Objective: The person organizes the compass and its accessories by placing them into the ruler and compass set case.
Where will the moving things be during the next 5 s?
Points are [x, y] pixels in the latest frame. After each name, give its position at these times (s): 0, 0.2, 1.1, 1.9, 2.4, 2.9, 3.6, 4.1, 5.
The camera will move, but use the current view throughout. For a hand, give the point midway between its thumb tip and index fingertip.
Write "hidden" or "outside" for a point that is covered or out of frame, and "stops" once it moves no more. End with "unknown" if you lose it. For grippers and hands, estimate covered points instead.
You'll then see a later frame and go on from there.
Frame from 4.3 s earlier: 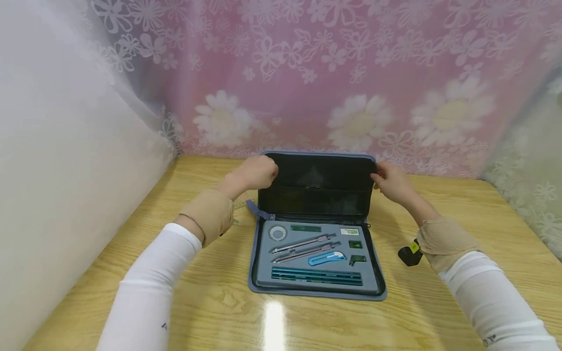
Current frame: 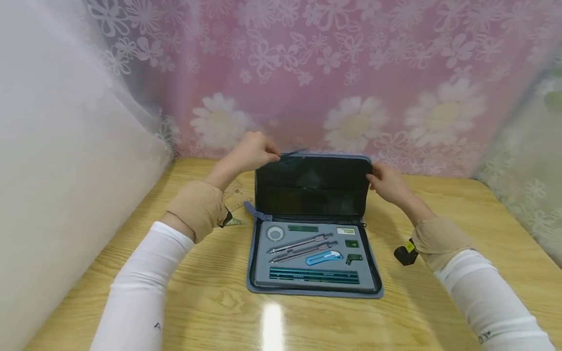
small green set square: [291, 159] [305, 172] [302, 184] hidden hidden hidden hidden hidden hidden
large clear triangle ruler: [234, 203] [234, 203] [234, 203] [234, 203] [234, 203] [234, 203] [222, 204] [221, 204] [222, 212]
left hand: [286, 158] [299, 168] [287, 186] [277, 176] [233, 185] [221, 198] [219, 201] [215, 204] [215, 203]

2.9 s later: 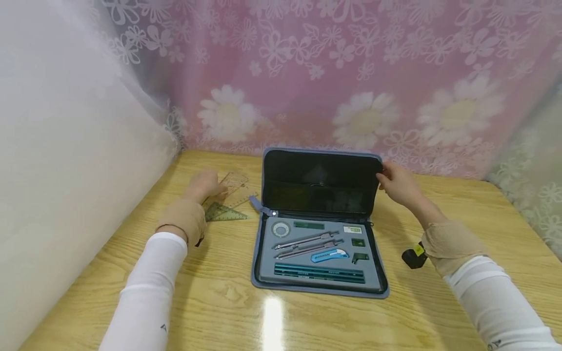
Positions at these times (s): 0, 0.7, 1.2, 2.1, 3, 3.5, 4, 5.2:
long green set square: [224, 214] [224, 214] [224, 214] [224, 214] [213, 228] [216, 226] [220, 223] [245, 181]
large clear triangle ruler: [230, 198] [230, 198] [229, 198] [229, 206] [232, 210] [226, 210] stops
left hand: [227, 191] [225, 195] [221, 198] [221, 197] [225, 209] [224, 202] [228, 211] [242, 170]

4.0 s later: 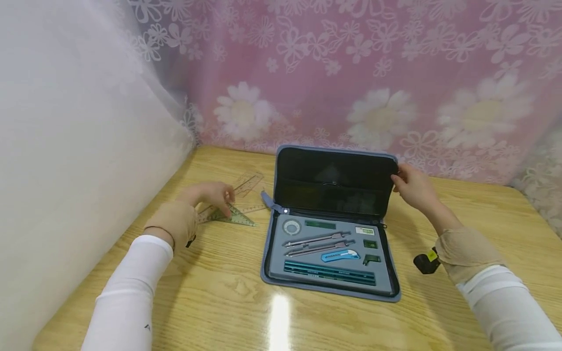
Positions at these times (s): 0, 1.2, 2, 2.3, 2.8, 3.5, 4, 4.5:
long green set square: [234, 216] [261, 175] [345, 171] [353, 174] [359, 183] hidden hidden hidden
left hand: [240, 207] [255, 167] [336, 159] [345, 167] [352, 175] [351, 187] [345, 182] [282, 165]

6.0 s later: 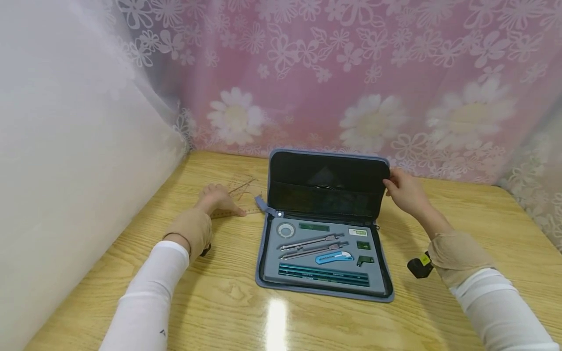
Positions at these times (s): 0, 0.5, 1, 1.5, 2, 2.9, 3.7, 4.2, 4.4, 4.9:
large clear triangle ruler: [240, 199] [238, 197] [234, 198] [230, 193] [222, 144] [343, 146] [350, 147] [352, 167] [353, 169] [352, 179]
left hand: [239, 203] [238, 202] [227, 199] [220, 189] [215, 152] [322, 153] [334, 152] [337, 168] [338, 169] [340, 177]

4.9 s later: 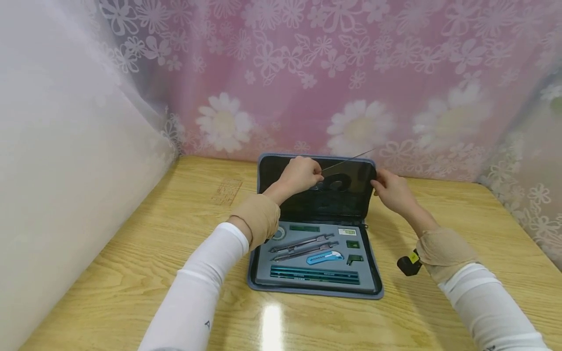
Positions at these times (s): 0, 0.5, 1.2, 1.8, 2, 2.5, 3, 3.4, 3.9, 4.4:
left hand: [328, 177] [328, 182] [331, 187] [328, 193] [329, 195] [328, 192] [320, 190] [262, 163] [229, 195] [233, 196]

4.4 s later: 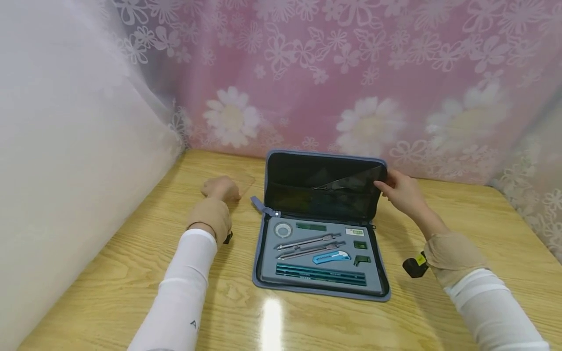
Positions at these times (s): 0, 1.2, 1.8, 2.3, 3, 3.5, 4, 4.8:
clear orange-tinted stencil template: [241, 186] [245, 186] [247, 187] [248, 188] [232, 138] [291, 156] [307, 175] [307, 177]
left hand: [239, 191] [241, 194] [242, 194] [243, 196] [229, 138] [284, 156] [294, 171] [291, 179]

